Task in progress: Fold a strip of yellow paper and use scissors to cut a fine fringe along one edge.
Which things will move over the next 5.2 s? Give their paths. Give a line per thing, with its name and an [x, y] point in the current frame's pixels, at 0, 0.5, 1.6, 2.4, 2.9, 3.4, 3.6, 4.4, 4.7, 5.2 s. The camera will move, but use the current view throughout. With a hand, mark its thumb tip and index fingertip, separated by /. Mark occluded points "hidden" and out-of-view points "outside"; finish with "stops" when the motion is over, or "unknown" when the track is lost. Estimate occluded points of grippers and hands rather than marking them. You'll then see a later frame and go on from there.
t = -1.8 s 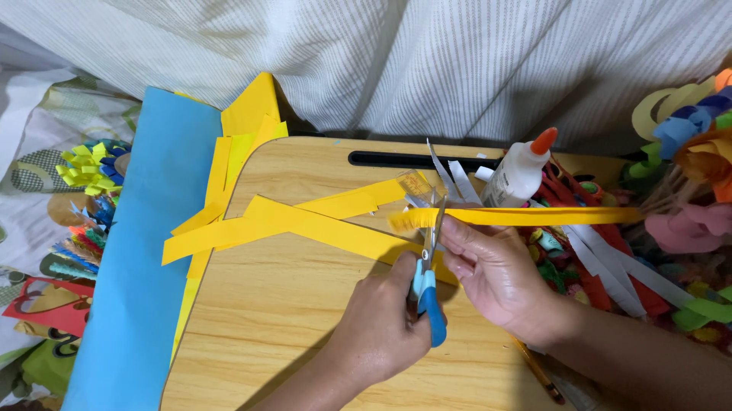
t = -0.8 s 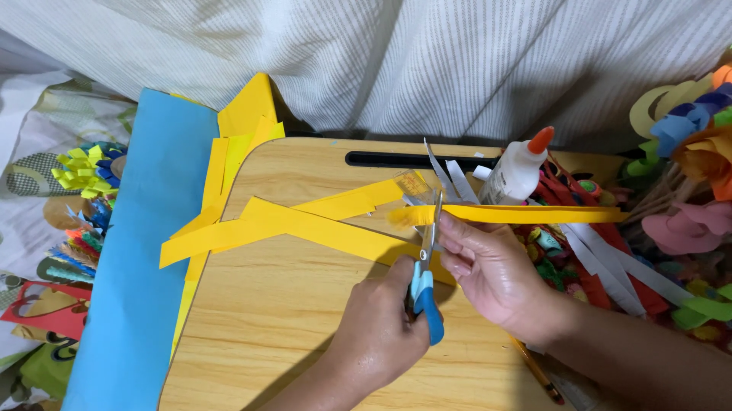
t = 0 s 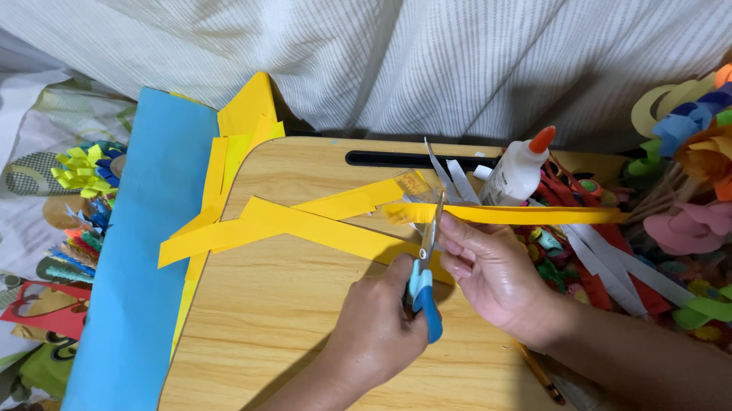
folded yellow paper strip with fringe: [506, 215] [500, 216] [506, 215] [501, 211] [494, 213] [489, 215] [501, 214] stops

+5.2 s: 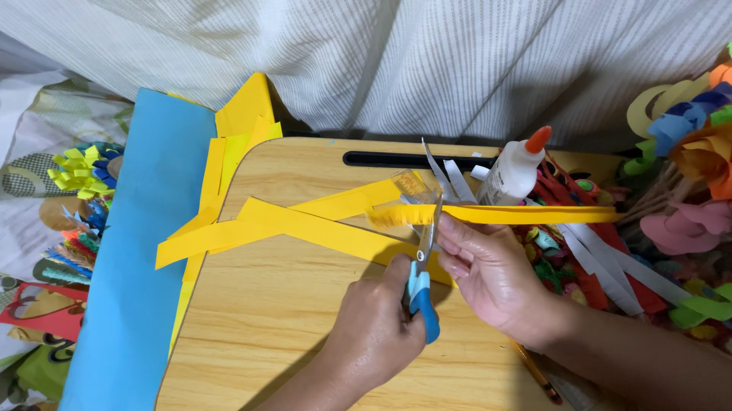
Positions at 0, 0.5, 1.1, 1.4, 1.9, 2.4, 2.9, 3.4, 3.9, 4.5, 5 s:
folded yellow paper strip with fringe: [494, 215] [484, 213] [492, 212] [478, 213] [488, 211] [480, 213] [477, 215] [484, 209] [476, 212] [477, 212] [468, 212]

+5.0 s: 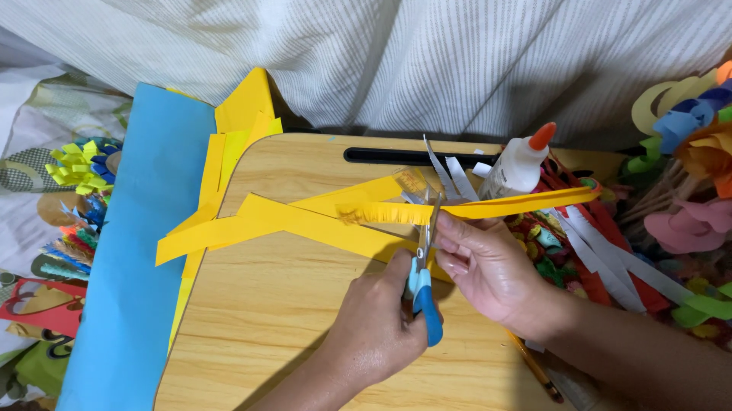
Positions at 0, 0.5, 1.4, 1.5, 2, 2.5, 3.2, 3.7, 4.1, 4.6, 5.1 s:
right hand: [437, 223]/[445, 223] [436, 223]/[445, 230] [439, 222]/[452, 232] [442, 220]/[441, 210] [440, 222]/[438, 211] [441, 221]/[441, 208] [439, 221]/[443, 212] [440, 220]/[442, 213] [441, 221]/[443, 214] [436, 226]/[450, 236] [437, 224]/[446, 229]

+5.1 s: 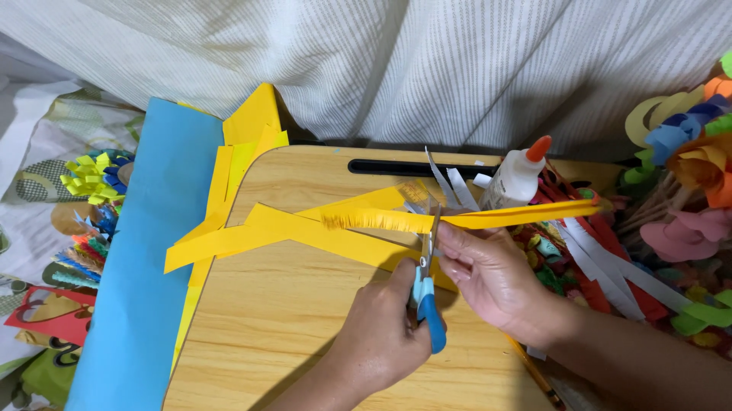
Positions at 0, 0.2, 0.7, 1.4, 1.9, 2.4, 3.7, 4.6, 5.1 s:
blue-handled scissors: [424, 275] [423, 274] [421, 275] [421, 274] [424, 276] [413, 267] [362, 290] stops
folded yellow paper strip with fringe: [463, 220] [468, 218] [464, 218] [466, 217] [461, 218] [472, 207] [476, 233] [501, 231] [488, 220]
left hand: [423, 317]/[414, 303] [418, 313]/[413, 298] [418, 315]/[410, 299] [417, 314]/[415, 291] [418, 316]/[410, 303] [412, 315]/[411, 290] [369, 246]/[368, 224] [389, 259]/[381, 262] [386, 260]/[384, 265]
right hand: [439, 232]/[448, 237] [443, 230]/[446, 217] [442, 231]/[446, 222] [442, 230]/[445, 219] [442, 233]/[447, 222] [452, 218]/[450, 211] [421, 252]/[415, 244] [410, 275]/[404, 257] [408, 277]/[402, 269]

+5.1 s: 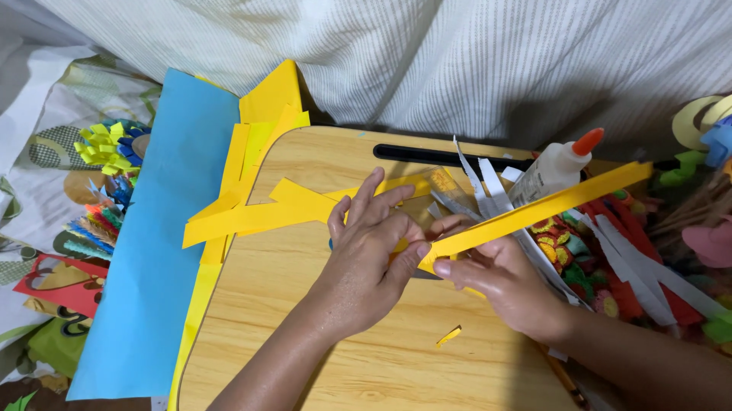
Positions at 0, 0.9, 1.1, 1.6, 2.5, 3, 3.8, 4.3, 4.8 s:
folded yellow paper strip with fringe: [530, 213] [534, 222] [535, 221] [551, 232] [556, 236] [549, 238] [554, 229] [543, 234] [547, 234]
right hand: [437, 267]/[430, 259] [436, 275]/[429, 254] [433, 276]/[427, 256] [435, 268]/[443, 277] [433, 270]/[426, 262] stops

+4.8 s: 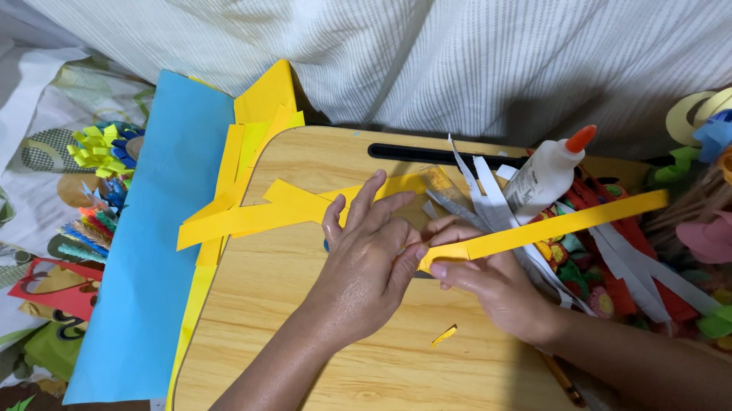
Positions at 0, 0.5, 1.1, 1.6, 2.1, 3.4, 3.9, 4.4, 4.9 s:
folded yellow paper strip with fringe: [540, 231] [521, 229] [527, 229] [511, 230] [516, 231] [518, 235] [520, 248] [522, 235] [524, 245]
left hand: [421, 247]/[410, 258] [421, 251]/[410, 262] [423, 253]/[414, 262] [418, 250]/[412, 258] [422, 252]/[413, 258] [420, 249]/[413, 256] [421, 249]/[419, 250] [429, 252]/[423, 254] [428, 249]/[426, 252]
right hand: [434, 268]/[426, 260] [428, 269]/[421, 262] [425, 270]/[422, 264] [441, 268]/[428, 255] [436, 263]/[427, 259] [436, 257]/[427, 253] [444, 254]/[435, 247] stops

